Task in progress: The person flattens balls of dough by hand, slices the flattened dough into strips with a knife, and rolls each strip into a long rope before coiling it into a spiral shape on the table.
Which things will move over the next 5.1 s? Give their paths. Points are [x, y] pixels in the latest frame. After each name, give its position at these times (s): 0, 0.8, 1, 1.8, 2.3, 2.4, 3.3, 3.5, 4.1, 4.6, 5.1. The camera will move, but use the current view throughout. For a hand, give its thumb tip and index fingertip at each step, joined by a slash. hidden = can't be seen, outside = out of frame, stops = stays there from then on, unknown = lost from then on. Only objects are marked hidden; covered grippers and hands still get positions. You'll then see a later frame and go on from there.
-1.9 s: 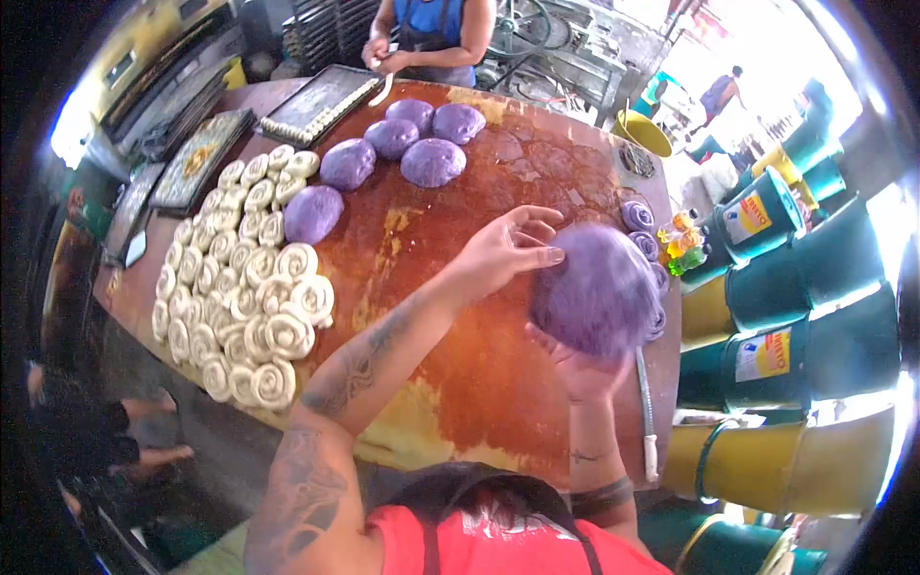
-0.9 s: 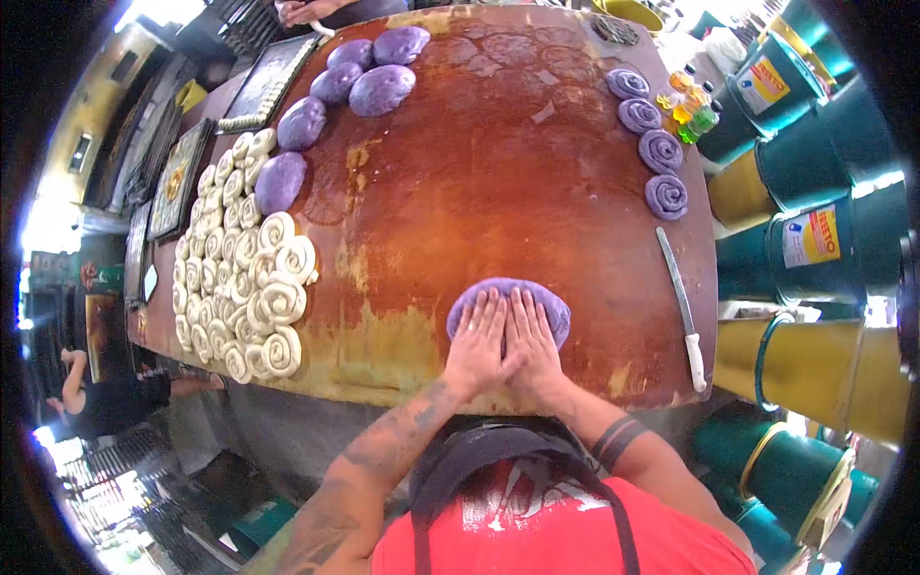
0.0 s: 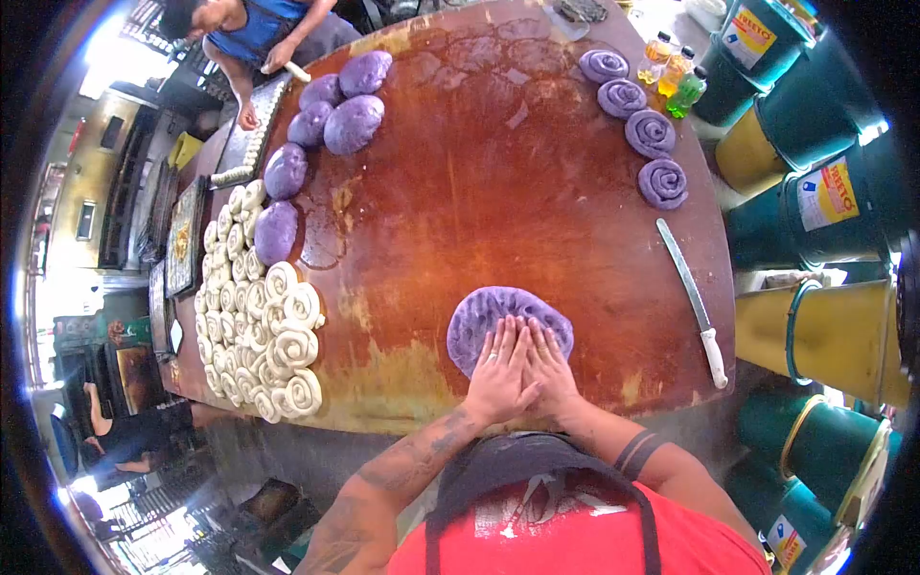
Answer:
left hand: [542, 384]/[522, 330] [537, 305]/[521, 254] [515, 324]/[502, 272] [499, 396]/[506, 348] [553, 415]/[564, 365] [561, 407]/[573, 358] [561, 316]/[544, 267] [551, 288]/[526, 245] [491, 302]/[472, 258] [469, 364]/[458, 314] [518, 417]/[518, 361]
right hand: [516, 374]/[516, 330] [505, 314]/[512, 260] [477, 331]/[480, 277] [470, 378]/[473, 334] [527, 386]/[537, 350] [526, 390]/[537, 349] [531, 321]/[528, 276] [523, 308]/[515, 262] [469, 325]/[461, 275] [453, 352]/[448, 312] [512, 378]/[524, 343]

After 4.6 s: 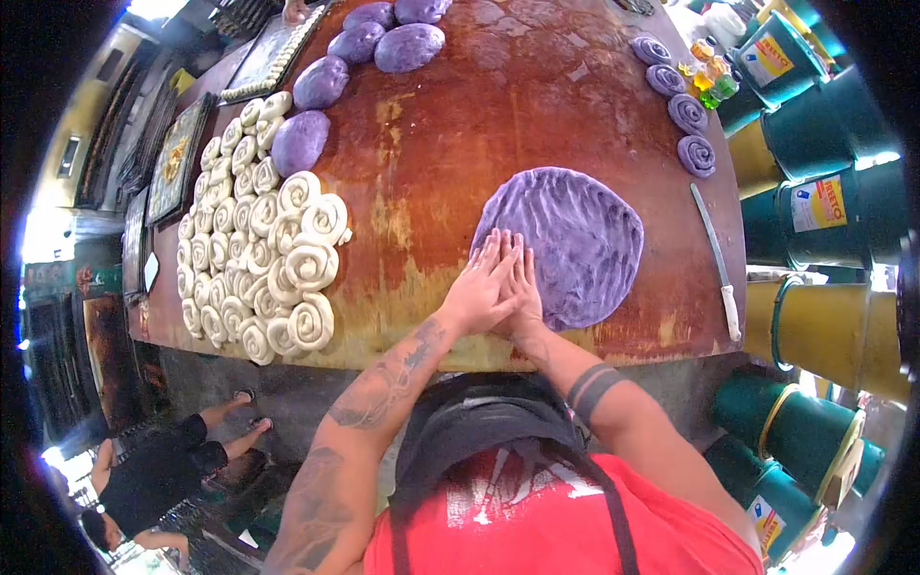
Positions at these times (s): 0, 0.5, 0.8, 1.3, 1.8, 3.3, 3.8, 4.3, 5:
left hand: [522, 290]/[513, 237] [568, 349]/[571, 291] [592, 353]/[589, 295] [620, 283]/[603, 234] [591, 231]/[576, 192] [441, 281]/[437, 259] [495, 297]/[497, 272] [565, 296]/[567, 256] [613, 260]/[607, 222]
right hand: [490, 284]/[496, 238] [553, 314]/[571, 277] [576, 321]/[599, 285] [597, 270]/[619, 227] [590, 234]/[588, 190] [479, 299]/[487, 247] [500, 312]/[514, 259] [579, 317]/[591, 282] [609, 256]/[619, 218]

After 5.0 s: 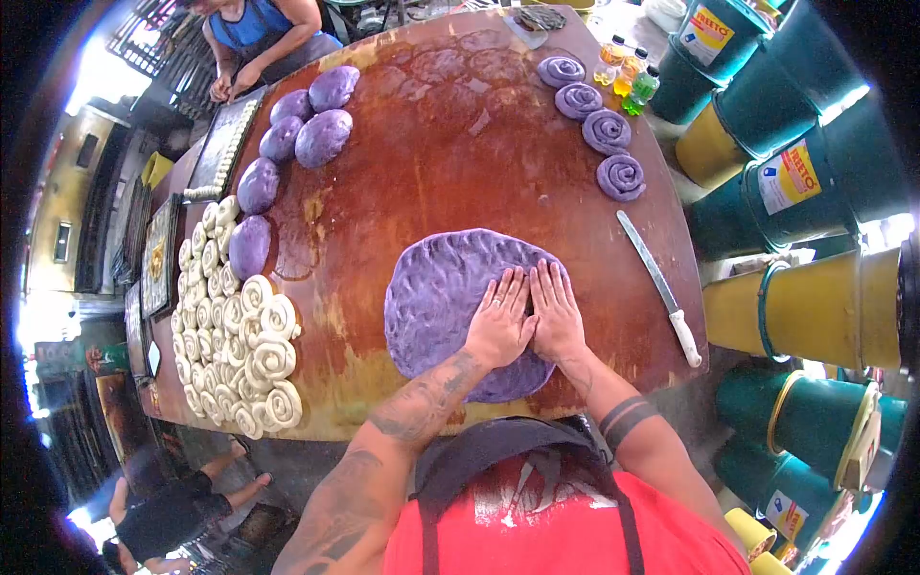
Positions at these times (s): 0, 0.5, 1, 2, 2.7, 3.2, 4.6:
white-handled knife: [664, 289] [664, 289] [664, 289] [664, 289] [664, 289] [664, 289] [442, 262]
left hand: [534, 317]/[524, 278] [506, 281]/[501, 247] [467, 264]/[450, 230] [390, 352]/[384, 326] [495, 367]/[490, 329] [530, 304]/[514, 263] [446, 385]/[431, 358]
right hand: [532, 312]/[537, 271] [506, 282]/[512, 241] [469, 260]/[468, 223] [405, 349]/[410, 308] [511, 356]/[541, 315] [525, 300]/[535, 257] [470, 271]/[438, 262]

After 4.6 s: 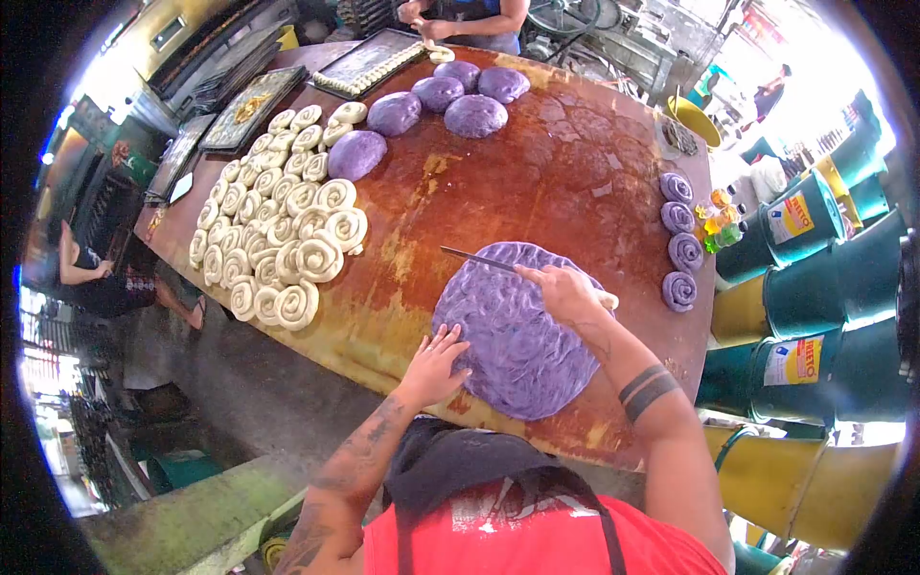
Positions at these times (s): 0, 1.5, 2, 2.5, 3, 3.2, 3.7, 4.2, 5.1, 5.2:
white-handled knife: [529, 273] [657, 392] [627, 420] [657, 363] [719, 413] [671, 403] [662, 400] stops
purple dough strip: hidden hidden hidden hidden hidden hidden [544, 274] [544, 296] [536, 237] [536, 237]
left hand: [466, 375]/[465, 346] [411, 326]/[408, 304] [411, 304]/[408, 285] [416, 329]/[408, 303] [413, 328]/[404, 304] [438, 313]/[431, 286] [551, 275]/[555, 246] [513, 301]/[530, 276] [506, 311]/[508, 283] [507, 305]/[510, 293]
right hand: [545, 293]/[524, 271] [644, 403]/[628, 373] [621, 439]/[611, 409] [654, 373]/[646, 346] [722, 435]/[718, 406] [669, 431]/[673, 406] [569, 270]/[576, 254] [567, 320]/[571, 294] [580, 332]/[592, 315] [581, 336]/[586, 322]

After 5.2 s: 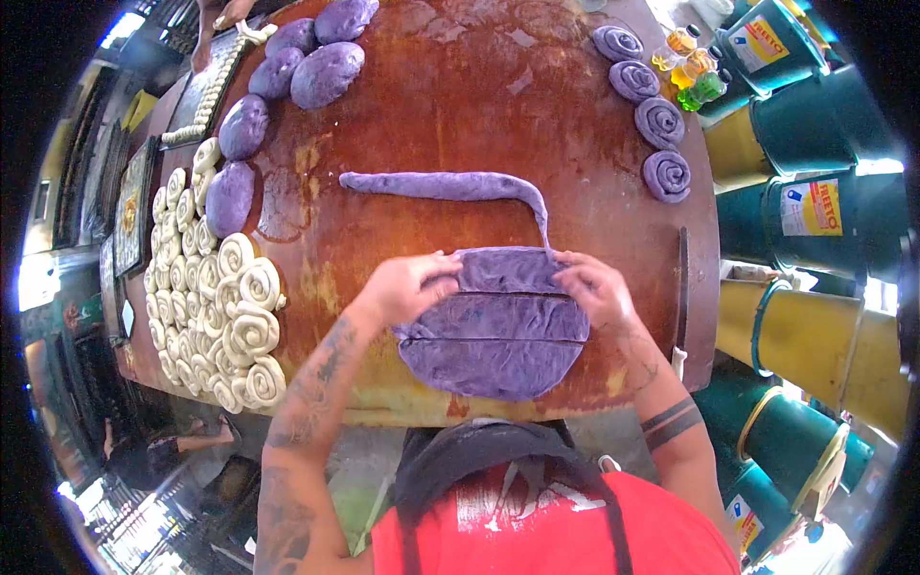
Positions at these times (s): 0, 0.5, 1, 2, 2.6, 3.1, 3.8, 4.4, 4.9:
purple dough piece: [493, 325] [493, 325] [493, 325] [493, 325] [493, 325] [493, 325] [493, 325] [493, 325] [487, 382]
purple dough strip: [453, 185] [453, 185] [481, 184] [462, 178] stops
purple dough strip: [502, 270] [504, 270] [500, 280] [492, 299] [460, 209] [450, 210] stops
purple dough strip: [494, 318] [494, 318] [494, 318] [494, 318] [494, 318] [492, 314] [487, 341] [450, 249] [450, 249]
left hand: [454, 293]/[455, 268] [461, 271]/[464, 230] unknown
right hand: [560, 286]/[562, 261] [616, 206]/[614, 204] [626, 198]/[629, 191] [519, 332]/[514, 289] [552, 218]/[560, 203] [519, 323]/[522, 280] [538, 368]/[535, 342] [565, 295]/[572, 274] [496, 377]/[498, 350]

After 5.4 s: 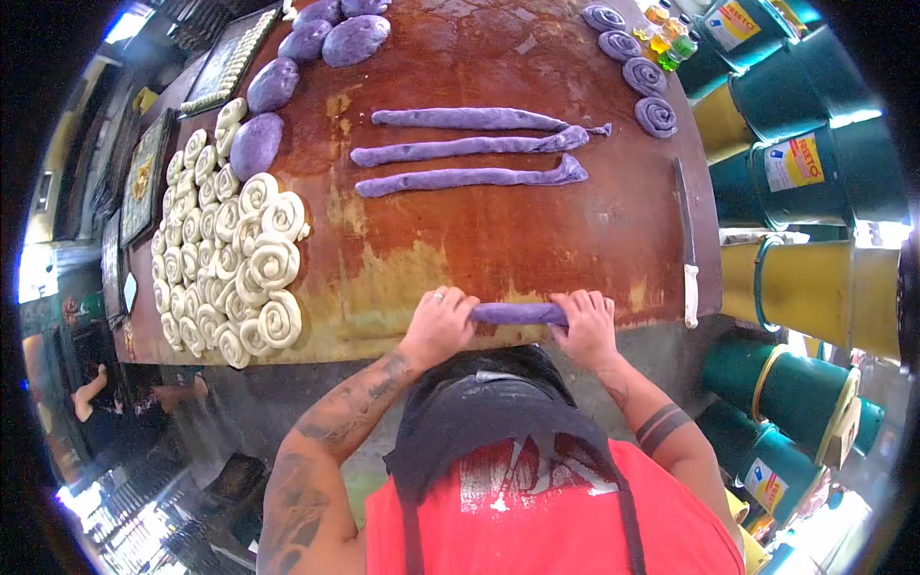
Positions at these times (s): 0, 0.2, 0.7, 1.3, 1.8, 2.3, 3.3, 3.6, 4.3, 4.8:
purple dough piece: [517, 313] [515, 289] [501, 282] [499, 280] [501, 227] [499, 278] [432, 263] [393, 245] [466, 247] outside
left hand: [471, 320]/[475, 295] [458, 279]/[463, 259] [482, 318]/[492, 276] [435, 304]/[436, 256] [384, 188]/[353, 163] [373, 233]/[336, 214] [394, 270]/[382, 236] [334, 256]/[325, 237] [436, 241]/[433, 236] [428, 184]/[417, 174]
right hand: [551, 328]/[554, 304] [559, 297]/[562, 296] [500, 306]/[513, 263] [563, 290]/[586, 256] [605, 192]/[616, 169] [611, 220]/[632, 191] [438, 268]/[435, 292] [365, 279]/[373, 274] [468, 249]/[463, 212] outside

